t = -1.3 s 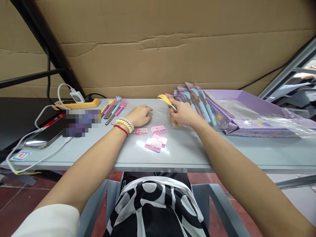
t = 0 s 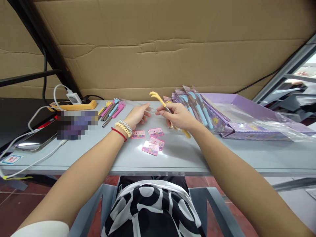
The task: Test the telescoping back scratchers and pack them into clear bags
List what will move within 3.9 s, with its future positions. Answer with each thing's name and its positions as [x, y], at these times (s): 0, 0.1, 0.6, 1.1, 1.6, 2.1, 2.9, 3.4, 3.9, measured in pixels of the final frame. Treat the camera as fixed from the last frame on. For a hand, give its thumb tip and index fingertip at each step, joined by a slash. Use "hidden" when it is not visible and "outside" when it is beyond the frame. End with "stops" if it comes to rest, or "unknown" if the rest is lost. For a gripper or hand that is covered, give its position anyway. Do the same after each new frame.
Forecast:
yellow telescoping back scratcher: [168, 111] [167, 115] [167, 117] [167, 115] [167, 114] [165, 113] [152, 104] [147, 103] [149, 103]
clear plastic bag: [144, 107] [143, 108] [139, 101] [140, 100] [143, 102] [145, 106] [135, 93] [120, 86] [124, 89]
left hand: [150, 104]/[152, 112] [149, 104]/[151, 109] [144, 96]/[145, 102] [143, 95]/[147, 100] [151, 99]/[154, 104] [159, 106]/[159, 109] [152, 101]/[148, 100] [160, 115]/[161, 112] [155, 109]/[155, 110]
right hand: [161, 113]/[157, 114] [160, 118]/[158, 120] [159, 118]/[168, 124] [161, 113]/[165, 121] [161, 112]/[165, 120] [159, 116]/[163, 120] [160, 115]/[167, 120] [157, 118]/[161, 106] [162, 116]/[165, 113]

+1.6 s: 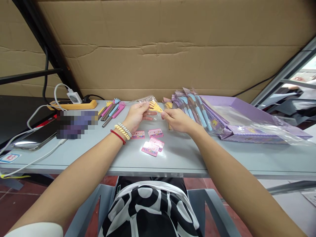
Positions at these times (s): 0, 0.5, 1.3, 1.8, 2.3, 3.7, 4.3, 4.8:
yellow telescoping back scratcher: [167, 115] [165, 115] [152, 105] [147, 104] [149, 104] [143, 103] [147, 106] [150, 111]
clear plastic bag: [144, 103] [146, 107] [136, 94] [121, 87] [126, 90] [140, 101] [146, 104] [150, 110]
left hand: [151, 101]/[155, 105] [159, 107]/[159, 111] [152, 103]/[149, 101] [160, 116]/[161, 113] [156, 110]/[155, 111] [152, 102]/[152, 106] [157, 107]/[154, 110] [158, 115]/[156, 117]
right hand: [161, 113]/[165, 121] [159, 117]/[163, 121] [160, 116]/[167, 122] [157, 119]/[161, 107] [162, 117]/[165, 114] [154, 127]/[165, 116] [153, 131]/[156, 111] [153, 135]/[153, 114]

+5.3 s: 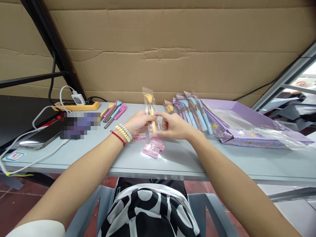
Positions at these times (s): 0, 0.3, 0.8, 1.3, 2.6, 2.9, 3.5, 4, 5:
yellow telescoping back scratcher: [152, 113] [147, 110] [145, 109] [145, 106] [154, 107] [154, 108] [154, 112] [153, 114] [151, 102]
clear plastic bag: [151, 111] [146, 109] [144, 107] [143, 103] [153, 101] [154, 104] [153, 109] [152, 113] [152, 97]
left hand: [158, 118]/[157, 119] [155, 114]/[154, 116] [151, 113]/[150, 114] [152, 111]/[150, 111] [162, 118]/[159, 111] [161, 127]/[161, 111] [163, 127]/[162, 116] [161, 126]/[159, 117] [156, 120]/[155, 107]
right hand: [155, 136]/[154, 119] [157, 128]/[155, 122] [165, 129]/[158, 128] [156, 133]/[155, 132] [158, 124]/[163, 128] [158, 124]/[166, 127] [157, 124]/[166, 128] [158, 123]/[160, 118] [162, 120]/[163, 116]

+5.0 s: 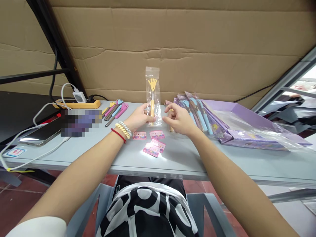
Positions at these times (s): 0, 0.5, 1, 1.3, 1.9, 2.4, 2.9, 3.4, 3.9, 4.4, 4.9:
yellow telescoping back scratcher: [153, 101] [150, 111] [151, 111] [151, 110] [150, 111] [145, 112] [147, 113] [147, 113] [151, 113] [160, 116] [163, 121]
clear plastic bag: [153, 97] [153, 107] [154, 109] [153, 107] [152, 108] [147, 110] [148, 111] [148, 111] [154, 111] [163, 113] [166, 118]
pink label card: [157, 134] [156, 134] [160, 132] [162, 127] [167, 124] [154, 132] [160, 133] [161, 130] [174, 108] [180, 105] [183, 105]
left hand: [158, 120]/[156, 107] [150, 125]/[149, 116] [149, 126]/[150, 117] [149, 125]/[150, 116] [147, 125]/[150, 117] [146, 121]/[145, 116] [146, 123]/[146, 117] [147, 123]/[147, 117] [149, 126]/[151, 118] [153, 134]/[157, 125] [154, 137]/[161, 128]
right hand: [163, 120]/[164, 116] [157, 137]/[156, 130] [160, 138]/[162, 131] [160, 127]/[164, 126] [164, 121]/[167, 120] [150, 133]/[151, 132] [157, 134]/[159, 128] [158, 134]/[165, 130] [172, 108]/[175, 113] [182, 109]/[182, 111] [183, 109]/[184, 111]

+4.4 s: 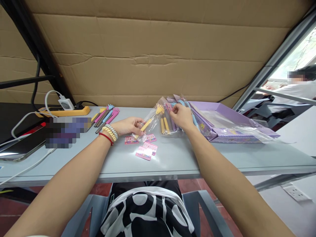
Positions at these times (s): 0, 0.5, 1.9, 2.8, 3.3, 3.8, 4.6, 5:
yellow telescoping back scratcher: [151, 120] [154, 124] [153, 123] [153, 123] [153, 124] [154, 125] [154, 119] [148, 111]
clear plastic bag: [154, 117] [157, 121] [159, 119] [157, 120] [158, 121] [158, 123] [158, 117] [150, 107]
pink label card: [169, 108] [172, 107] [180, 104] [175, 108] [172, 111] [175, 112] [173, 102] [158, 91]
left hand: [145, 137]/[149, 128] [146, 140]/[153, 131] [141, 138]/[148, 130] [141, 138]/[148, 131] [140, 139]/[149, 131] [141, 139]/[150, 132] [144, 136]/[149, 127] [147, 127]/[145, 119]
right hand: [172, 112]/[172, 113] [173, 111]/[174, 113] [179, 106]/[187, 104] [178, 110]/[177, 107] [175, 112]/[177, 108] [173, 111]/[173, 111] [178, 101]/[182, 101] [150, 127]/[153, 127]

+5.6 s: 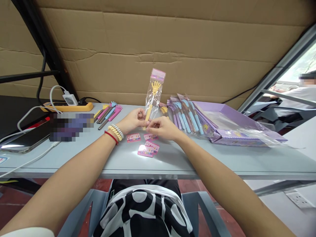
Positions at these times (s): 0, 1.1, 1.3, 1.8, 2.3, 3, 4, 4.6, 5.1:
yellow telescoping back scratcher: [151, 107] [156, 99] [164, 98] [190, 95] [169, 115] [168, 115] [166, 112] stops
clear plastic bag: [153, 98] [156, 90] [165, 94] [190, 92] [168, 113] [168, 114] [166, 109] stops
pink label card: [159, 74] [155, 64] [170, 75] [191, 74] [165, 101] stops
left hand: [153, 125]/[145, 117] [154, 121]/[156, 120] [152, 117]/[154, 116] [151, 123]/[150, 123] [151, 125]/[149, 126] [143, 125]/[140, 128] [112, 116]/[110, 116] [113, 120]/[108, 119] [113, 121]/[109, 119]
right hand: [147, 130]/[150, 133] [152, 123]/[160, 128] [157, 114]/[162, 122] [186, 114]/[190, 117] [171, 125]/[174, 124] [168, 119]/[173, 122] [158, 124]/[159, 126] stops

